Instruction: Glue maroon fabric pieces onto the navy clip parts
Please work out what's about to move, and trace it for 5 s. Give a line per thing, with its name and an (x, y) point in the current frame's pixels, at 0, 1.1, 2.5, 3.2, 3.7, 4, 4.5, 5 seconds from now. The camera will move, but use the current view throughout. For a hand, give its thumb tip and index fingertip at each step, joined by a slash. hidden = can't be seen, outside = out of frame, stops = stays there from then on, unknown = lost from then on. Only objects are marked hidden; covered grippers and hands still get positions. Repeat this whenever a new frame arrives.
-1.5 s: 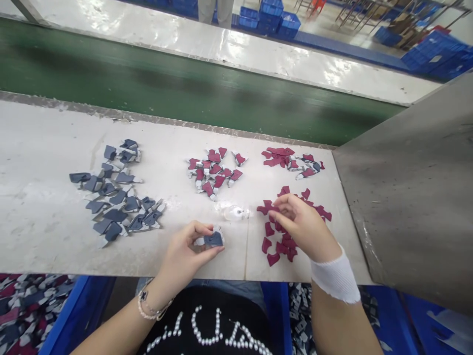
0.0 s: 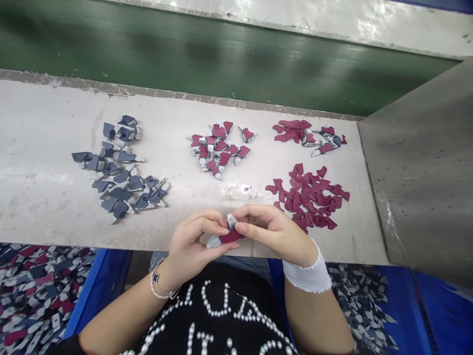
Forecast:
clear glue bottle: (241, 191) (241, 191) (241, 191) (241, 191) (241, 191) (235, 195) (244, 192) (260, 185)
navy and white clip part: (224, 231) (220, 235) (221, 236) (231, 250) (213, 154) hidden hidden hidden
navy and white clip part: hidden hidden hidden hidden hidden (154, 184) (160, 171) (167, 155)
left hand: (234, 244)/(225, 235) (234, 244)/(226, 239) (230, 253)/(221, 252) (232, 250)/(221, 258) (215, 158)/(211, 146) (159, 189)/(165, 180) unknown
right hand: (233, 226)/(227, 229) (228, 222)/(231, 237) (228, 241)/(228, 256) (244, 255)/(221, 239) (248, 207)/(248, 188) (232, 200)/(229, 186) unknown

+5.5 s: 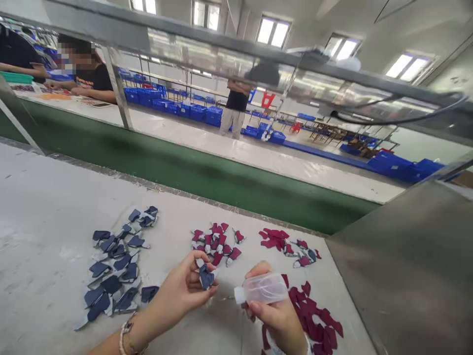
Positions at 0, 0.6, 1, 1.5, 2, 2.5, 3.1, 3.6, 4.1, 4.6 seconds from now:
clear glue bottle: (262, 290) (249, 296) (243, 296) (242, 297) (241, 297) (241, 301) (242, 308) (247, 303) stops
navy and white clip part: (205, 276) (212, 301) stops
left hand: (215, 287)/(209, 264) (215, 316)/(217, 294) (215, 319)/(218, 296) (214, 319)/(218, 293) (215, 319)/(218, 293) (213, 321)/(218, 294) (215, 315)/(218, 292) (217, 313)/(218, 292) (218, 314)/(217, 292) (218, 317)/(217, 295)
right hand: (248, 302)/(247, 281) (230, 310)/(243, 305) (223, 307)/(232, 306) (224, 304)/(231, 303) (224, 307)/(229, 302) (225, 313)/(230, 307) (224, 320)/(233, 322) (229, 308)/(239, 321) (228, 303)/(237, 310) (229, 305)/(239, 309)

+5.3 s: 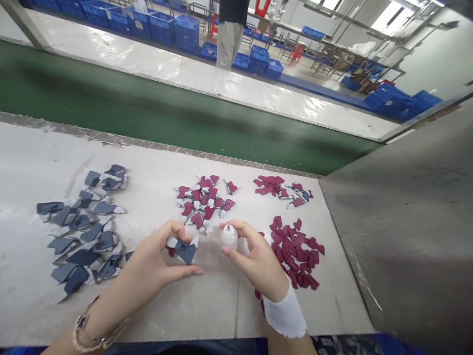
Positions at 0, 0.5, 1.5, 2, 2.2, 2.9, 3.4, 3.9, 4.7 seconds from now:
navy and white clip part: (184, 250) (187, 273) (203, 274) (204, 277) (206, 278) (204, 285) (202, 286) (202, 285) (209, 321)
maroon fabric piece: hidden (259, 239) (225, 271) (212, 285) (210, 284) (209, 291) (206, 292) (202, 294) (202, 308)
left hand: (200, 261)/(182, 243) (196, 283)/(188, 267) (210, 282)/(202, 272) (207, 282)/(203, 276) (206, 284)/(206, 280) (213, 296)/(207, 287) (209, 296)/(205, 290) (203, 304)/(196, 297) (211, 328)/(210, 321)
right hand: (223, 245)/(222, 224) (261, 237)/(262, 237) (234, 290)/(221, 283) (221, 285)/(217, 280) (217, 278)/(219, 281) (215, 276)/(210, 281) (213, 276)/(209, 287) (216, 289)/(206, 287) (205, 332)/(228, 338)

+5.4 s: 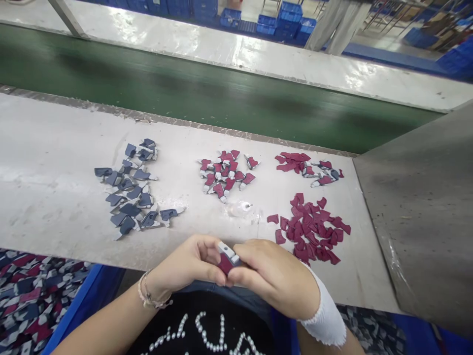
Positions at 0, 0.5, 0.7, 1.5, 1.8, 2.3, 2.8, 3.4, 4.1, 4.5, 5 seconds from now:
clear glue bottle: (242, 207) (242, 207) (242, 207) (264, 222) (296, 250) (272, 245) (260, 250) (254, 253) (256, 259) (257, 261) (259, 270)
navy and white clip part: (228, 255) (220, 263) (211, 213) hidden hidden hidden hidden hidden hidden hidden hidden
maroon fabric piece: (225, 264) (215, 226) (213, 215) hidden hidden hidden hidden hidden hidden hidden hidden
navy and white clip part: (169, 214) (169, 214) (172, 214) (181, 213) (208, 225) (221, 241) (221, 240) (218, 238) (220, 238) stops
left hand: (231, 285)/(228, 269) (225, 291)/(214, 264) (220, 225)/(214, 216) (185, 215)/(184, 211) (218, 235)/(217, 207) (234, 256)/(224, 234) (232, 255)/(223, 233) (230, 254)/(222, 232) (230, 256)/(222, 233) stops
right hand: (224, 265)/(236, 283) (218, 270)/(237, 284) (246, 242)/(257, 258) (262, 227)/(260, 211) (287, 269)/(276, 232) (252, 259)/(258, 237) (236, 256)/(247, 246) (233, 257)/(239, 247) (232, 263)/(239, 257) (232, 265)/(240, 257) (236, 272)/(241, 265)

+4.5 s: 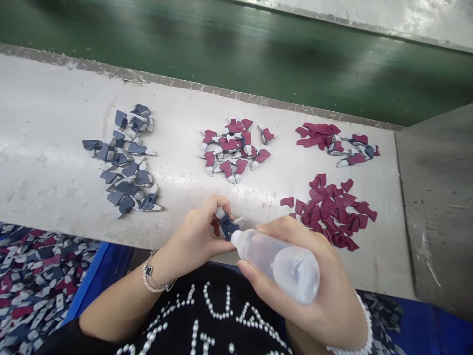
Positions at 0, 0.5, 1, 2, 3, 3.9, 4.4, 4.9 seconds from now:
clear glue bottle: (277, 263) (278, 273) (281, 275) (291, 266) (309, 232) (248, 194) stops
navy and white clip part: (228, 225) (228, 227) (228, 227) (229, 229) (219, 212) (217, 218) (224, 224) (236, 226)
maroon fabric piece: hidden hidden hidden hidden hidden (288, 238) (289, 238) (262, 237)
left hand: (237, 240)/(229, 217) (236, 242)/(227, 216) (235, 240)/(227, 218) (240, 239)/(227, 221) (234, 235)/(222, 205) (227, 229)/(214, 217) (231, 232)/(222, 220) (241, 232)/(231, 221)
right hand: (243, 262)/(253, 253) (247, 268)/(254, 262) (246, 270)/(253, 264) (255, 258)/(267, 259) (281, 252)/(288, 208) (294, 237)/(295, 232) (288, 235)/(281, 232) (266, 243)/(264, 244)

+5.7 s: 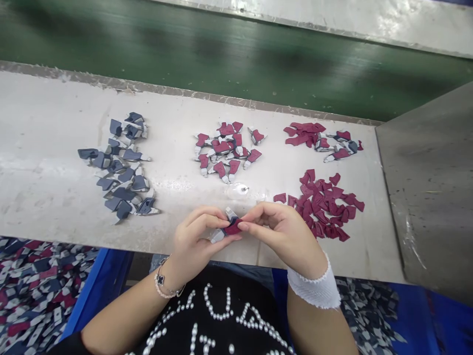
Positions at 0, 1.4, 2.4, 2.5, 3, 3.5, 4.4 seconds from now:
navy and white clip part: (225, 225) (227, 242) (232, 227) (232, 233) (224, 243) (231, 243) hidden
maroon fabric piece: (234, 228) (233, 247) (228, 234) hidden hidden hidden hidden
left hand: (237, 237)/(228, 227) (240, 262)/(229, 248) (229, 237)/(226, 226) (229, 239)/(224, 236) (234, 249)/(220, 246) (234, 255)/(227, 255) (156, 217)/(162, 200)
right hand: (236, 223)/(240, 226) (239, 237)/(234, 245) (239, 234)/(230, 233) (240, 240)/(228, 239) (232, 250)/(222, 251) (236, 250)/(229, 253) (242, 196)/(237, 180)

